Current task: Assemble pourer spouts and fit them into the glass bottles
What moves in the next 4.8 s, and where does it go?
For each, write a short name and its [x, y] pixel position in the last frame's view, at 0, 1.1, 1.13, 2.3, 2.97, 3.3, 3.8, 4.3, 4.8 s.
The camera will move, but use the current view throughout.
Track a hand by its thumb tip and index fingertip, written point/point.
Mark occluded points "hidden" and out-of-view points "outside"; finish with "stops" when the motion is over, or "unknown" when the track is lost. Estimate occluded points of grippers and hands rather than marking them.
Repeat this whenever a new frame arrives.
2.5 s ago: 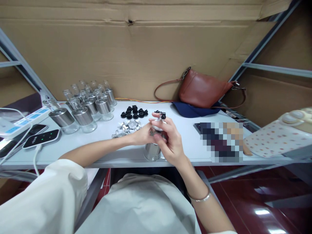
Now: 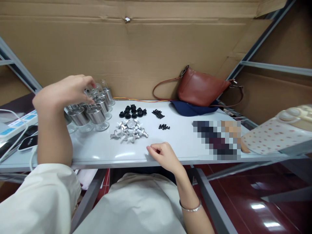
silver pourer spout: hidden hidden hidden [152, 136] [156, 142] [155, 139] stops
left hand: [100, 98]/[95, 90] [121, 121]/[130, 122] [121, 121]/[130, 122] [147, 139]/[155, 138] [156, 149]/[155, 143] [155, 143]/[152, 139] [158, 149]/[157, 138] [157, 149]/[166, 136] [158, 152]/[164, 144]
right hand: [149, 148]/[161, 154] [149, 147]/[161, 155] [149, 147]/[161, 155] [158, 136]/[161, 143] [159, 137]/[161, 137] [158, 140]/[158, 138] [158, 139]/[158, 139] [157, 139]/[157, 140] [173, 130]/[171, 124]

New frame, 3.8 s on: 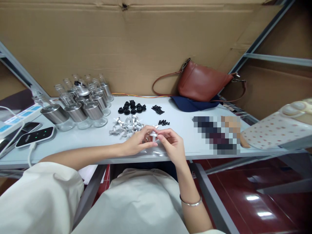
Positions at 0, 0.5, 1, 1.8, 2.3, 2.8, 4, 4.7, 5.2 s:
left hand: [158, 145]/[156, 134] [157, 145]/[165, 132] [158, 148]/[164, 140] [158, 148]/[163, 140] [158, 148]/[160, 138] [158, 147]/[162, 141] [157, 145]/[157, 130] [158, 150]/[157, 131] [158, 152]/[159, 128]
right hand: [158, 134]/[157, 135] [157, 135]/[157, 136] [173, 126]/[171, 120] [167, 132]/[165, 131] [159, 130]/[157, 128] [161, 129]/[165, 127] [162, 129]/[165, 127] [161, 128]/[155, 131] [159, 129]/[153, 133]

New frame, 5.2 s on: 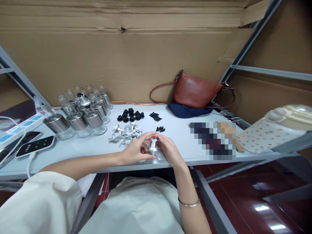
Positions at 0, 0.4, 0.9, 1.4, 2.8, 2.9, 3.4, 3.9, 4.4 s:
silver pourer spout: [153, 146] [153, 148] [154, 148] [153, 144] [163, 139] [162, 139] [160, 139] [160, 139] [159, 142]
left hand: [156, 159]/[157, 135] [156, 160]/[157, 140] [156, 161]/[157, 141] [157, 156]/[153, 137] [151, 144]/[157, 134] [142, 124]/[148, 121] [127, 110]/[128, 111] [127, 108]/[127, 109] [145, 130]/[144, 134]
right hand: [157, 135]/[151, 139] [157, 136]/[149, 145] [157, 136]/[151, 144] [158, 136]/[156, 136] [165, 131]/[162, 134] [165, 131]/[162, 134] [162, 133]/[160, 134] [163, 133]/[160, 134] [160, 136]/[157, 137]

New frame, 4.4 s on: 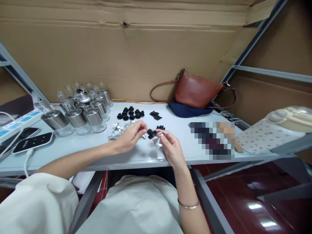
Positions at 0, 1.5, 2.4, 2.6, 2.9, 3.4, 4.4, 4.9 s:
silver pourer spout: [159, 141] [159, 149] [163, 139] [161, 138] [161, 137] [158, 138] stops
black ribbed stopper: [151, 134] [152, 143] [152, 141] [152, 140] [152, 140] stops
left hand: [145, 128]/[144, 132] [145, 143]/[146, 143] [144, 141]/[145, 142] [145, 141]/[145, 142] [145, 141]/[145, 141] [144, 138]/[143, 139] stops
right hand: [160, 135]/[157, 136] [153, 142]/[153, 145] [168, 131]/[166, 135] [162, 137]/[164, 133] [162, 137]/[165, 133] [156, 140]/[161, 137] [151, 143]/[160, 142] [153, 142]/[157, 139]

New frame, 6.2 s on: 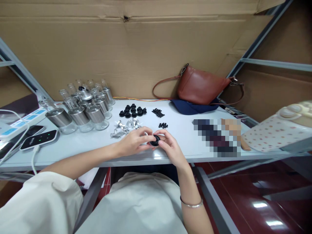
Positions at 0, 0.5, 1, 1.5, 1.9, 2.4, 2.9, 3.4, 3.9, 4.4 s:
left hand: [152, 146]/[156, 142] [150, 144]/[154, 146] [150, 143]/[154, 144] [149, 144]/[154, 145] [149, 145]/[154, 146] [149, 145]/[154, 145] [150, 146]/[155, 147] [150, 147]/[157, 147] [149, 140]/[157, 131] [151, 143]/[157, 136]
right hand: [157, 139]/[155, 135] [157, 141]/[155, 137] [159, 143]/[157, 137] [158, 145]/[157, 141] [160, 144]/[158, 141] [159, 144]/[158, 139] [158, 145]/[160, 139] [157, 146]/[166, 142] [157, 142]/[162, 131] [156, 143]/[161, 132]

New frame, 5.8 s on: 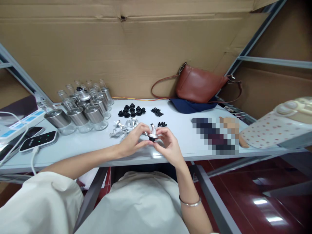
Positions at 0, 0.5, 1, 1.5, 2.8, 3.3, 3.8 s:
black plastic spout lever: hidden hidden hidden [164, 120] [157, 134] [157, 128] [155, 130]
left hand: [153, 143]/[151, 135] [153, 145]/[158, 135] [153, 146]/[156, 136] [153, 148]/[157, 139] [153, 149]/[157, 137] [153, 148]/[157, 139] [153, 148]/[156, 139]
right hand: [153, 142]/[156, 135] [152, 143]/[154, 135] [163, 124]/[161, 113] [170, 123]/[164, 118] [158, 135]/[155, 135] [158, 132]/[158, 130] [158, 133]/[156, 130]

